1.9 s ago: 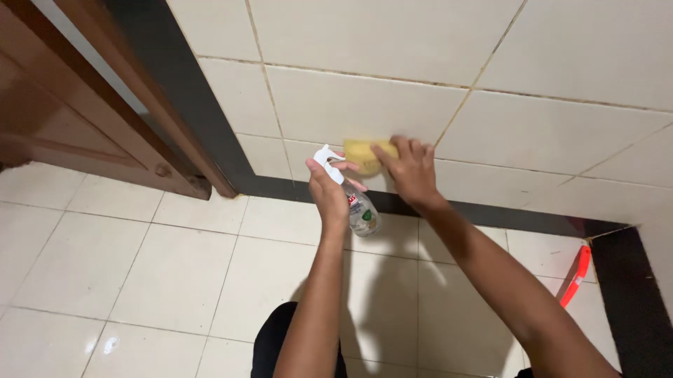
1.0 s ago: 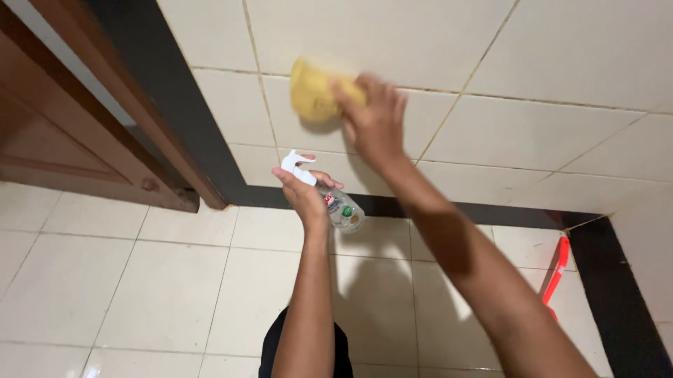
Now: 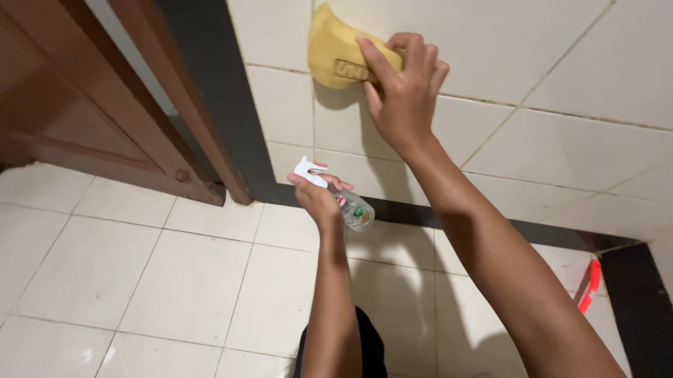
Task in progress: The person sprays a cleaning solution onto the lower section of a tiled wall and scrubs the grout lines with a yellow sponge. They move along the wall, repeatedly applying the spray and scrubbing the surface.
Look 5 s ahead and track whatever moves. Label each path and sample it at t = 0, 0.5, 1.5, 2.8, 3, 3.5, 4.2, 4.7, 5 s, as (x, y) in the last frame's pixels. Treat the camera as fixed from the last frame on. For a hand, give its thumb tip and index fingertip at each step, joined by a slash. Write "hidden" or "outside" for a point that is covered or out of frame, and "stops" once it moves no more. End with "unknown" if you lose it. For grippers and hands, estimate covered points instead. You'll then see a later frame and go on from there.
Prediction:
yellow sponge: (347, 53) (316, 138) (267, 70) (357, 117) (350, 171) (398, 139) (418, 168) (424, 170) (520, 112)
clear spray bottle with white trigger: (343, 200) (333, 199) (300, 203) (345, 221) (338, 220) (376, 218) (415, 213) (436, 214) (463, 222)
left hand: (285, 177)/(324, 167) (272, 186)/(310, 164) (232, 200)/(273, 183) (309, 177)/(337, 192) (300, 180)/(328, 188) (358, 176)/(376, 184) (396, 189)/(409, 188) (422, 191)/(429, 187) (451, 193)/(459, 191)
right hand: (370, 86)/(362, 41) (341, 146)/(323, 128) (294, 98)/(277, 61) (374, 138)/(365, 110) (374, 174)/(355, 160) (415, 155)/(408, 131) (441, 176)/(427, 157) (447, 183)/(432, 166) (528, 130)/(534, 104)

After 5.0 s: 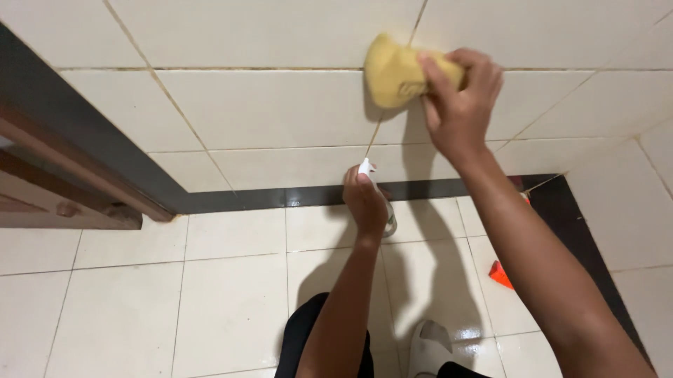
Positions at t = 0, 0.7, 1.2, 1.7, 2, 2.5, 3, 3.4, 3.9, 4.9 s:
yellow sponge: (408, 73) (382, 143) (404, 118) (424, 96) (408, 160) (490, 73) (449, 130) (454, 148) (542, 115) (469, 159)
clear spray bottle with white trigger: (379, 202) (368, 204) (385, 206) (395, 209) (409, 207) (422, 211) (432, 210) (435, 208) (460, 222) (462, 207)
left hand: (359, 175)/(373, 168) (351, 178)/(364, 168) (369, 175)/(381, 175) (377, 176)/(388, 178) (391, 177)/(399, 174) (418, 180)/(422, 178) (419, 179)/(430, 179) (423, 177)/(433, 178) (456, 190)/(461, 188) (453, 176)/(459, 174)
right hand: (423, 92)/(417, 64) (399, 151)/(387, 133) (423, 126)/(417, 104) (436, 112)/(437, 83) (427, 164)/(414, 148) (494, 93)/(510, 59) (461, 139)/(462, 118) (468, 154)/(463, 139) (545, 136)/(565, 104) (484, 164)/(478, 150)

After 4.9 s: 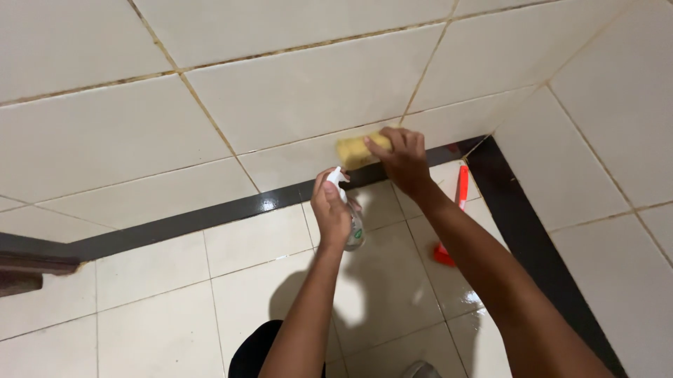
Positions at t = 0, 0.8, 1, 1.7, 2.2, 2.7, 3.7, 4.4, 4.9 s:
yellow sponge: (362, 149) (386, 102) (366, 129) (306, 122) (252, 127) (241, 193) (237, 184) (257, 116) (283, 177)
clear spray bottle with white trigger: (348, 212) (362, 222) (350, 223) (306, 225) (262, 232) (222, 244) (237, 254) (281, 248) (281, 243)
left hand: (324, 181)/(344, 172) (338, 190)/(353, 190) (321, 191)/(342, 182) (265, 192)/(293, 187) (209, 201)/(242, 197) (166, 214)/(204, 202) (184, 213)/(219, 204) (248, 202)/(274, 205) (239, 202)/(269, 199)
right hand: (381, 151)/(367, 138) (405, 111)/(399, 82) (384, 139)/(377, 115) (327, 132)/(313, 105) (279, 143)/(258, 114) (263, 187)/(245, 177) (266, 178)/(242, 169) (291, 130)/(266, 101) (308, 171)/(290, 161)

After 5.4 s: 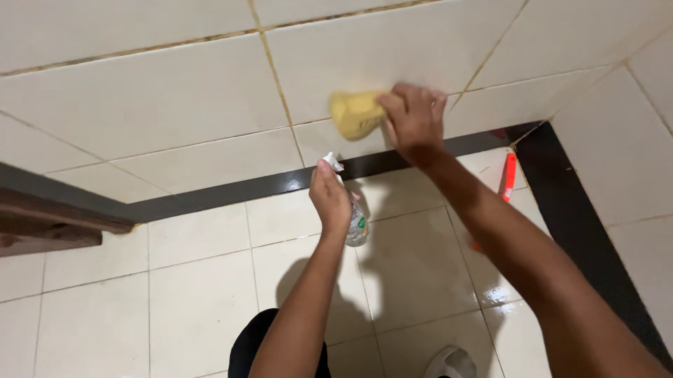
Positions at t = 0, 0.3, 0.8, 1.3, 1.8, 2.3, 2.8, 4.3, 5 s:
yellow sponge: (360, 113) (399, 64) (382, 143) (407, 112) (438, 102) outside hidden hidden hidden
clear spray bottle with white trigger: (349, 207) (372, 207) (370, 205) (374, 206) (397, 210) (483, 191) hidden hidden hidden
left hand: (320, 163)/(342, 167) (353, 159)/(372, 176) (347, 162)/(366, 165) (352, 161)/(372, 169) (379, 164)/(397, 165) (443, 97)/(464, 103) unknown
right hand: (383, 118)/(382, 100) (419, 88)/(428, 52) (399, 145)/(391, 131) (428, 115)/(424, 97) (462, 119)/(462, 86) (654, 41)/outside unknown

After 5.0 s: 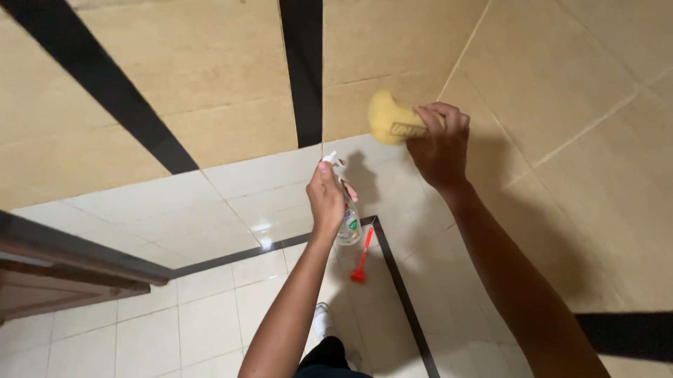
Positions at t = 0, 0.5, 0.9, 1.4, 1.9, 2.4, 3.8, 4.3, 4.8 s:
yellow sponge: (397, 120) (379, 61) (343, 75) (361, 123) (370, 57) (336, 135) (331, 149) (331, 152) (334, 175)
clear spray bottle with white trigger: (344, 206) (331, 159) (327, 169) (351, 183) (350, 179) (341, 184) (337, 205) (336, 220) (329, 222)
left hand: (321, 162)/(346, 167) (302, 121)/(329, 133) (302, 134)/(326, 141) (326, 153)/(347, 156) (320, 152)/(340, 160) (310, 160)/(330, 160) (307, 184)/(323, 181) (313, 199)/(326, 196) (309, 204)/(321, 198)
right hand: (414, 136)/(417, 107) (392, 82)/(397, 50) (357, 90)/(350, 65) (375, 127)/(365, 117) (381, 76)/(382, 49) (352, 135)/(339, 128) (345, 151)/(332, 146) (343, 156)/(333, 148) (345, 180)/(337, 172)

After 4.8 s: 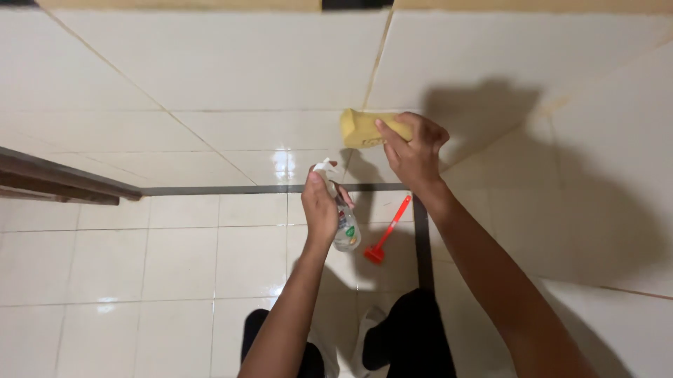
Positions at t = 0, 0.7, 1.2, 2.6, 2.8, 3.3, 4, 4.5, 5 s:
yellow sponge: (372, 128) (376, 168) (380, 183) (371, 168) (378, 145) (337, 179) (355, 170) stops
clear spray bottle with white trigger: (341, 212) (339, 227) (350, 216) (334, 220) (328, 223) (322, 226) (320, 233) (323, 229) (326, 228)
left hand: (311, 171)/(337, 165) (326, 196)/(347, 193) (340, 192)/(364, 184) (303, 192)/(332, 193) (299, 192)/(331, 194) (310, 198)/(321, 193) (310, 201)/(329, 201) (330, 202)/(333, 200) (330, 201)/(331, 207)
right hand: (389, 142)/(379, 125) (388, 180)/(383, 165) (386, 196)/(382, 179) (381, 182)/(378, 168) (385, 165)/(393, 150) (354, 184)/(343, 174) (367, 177)/(362, 167) stops

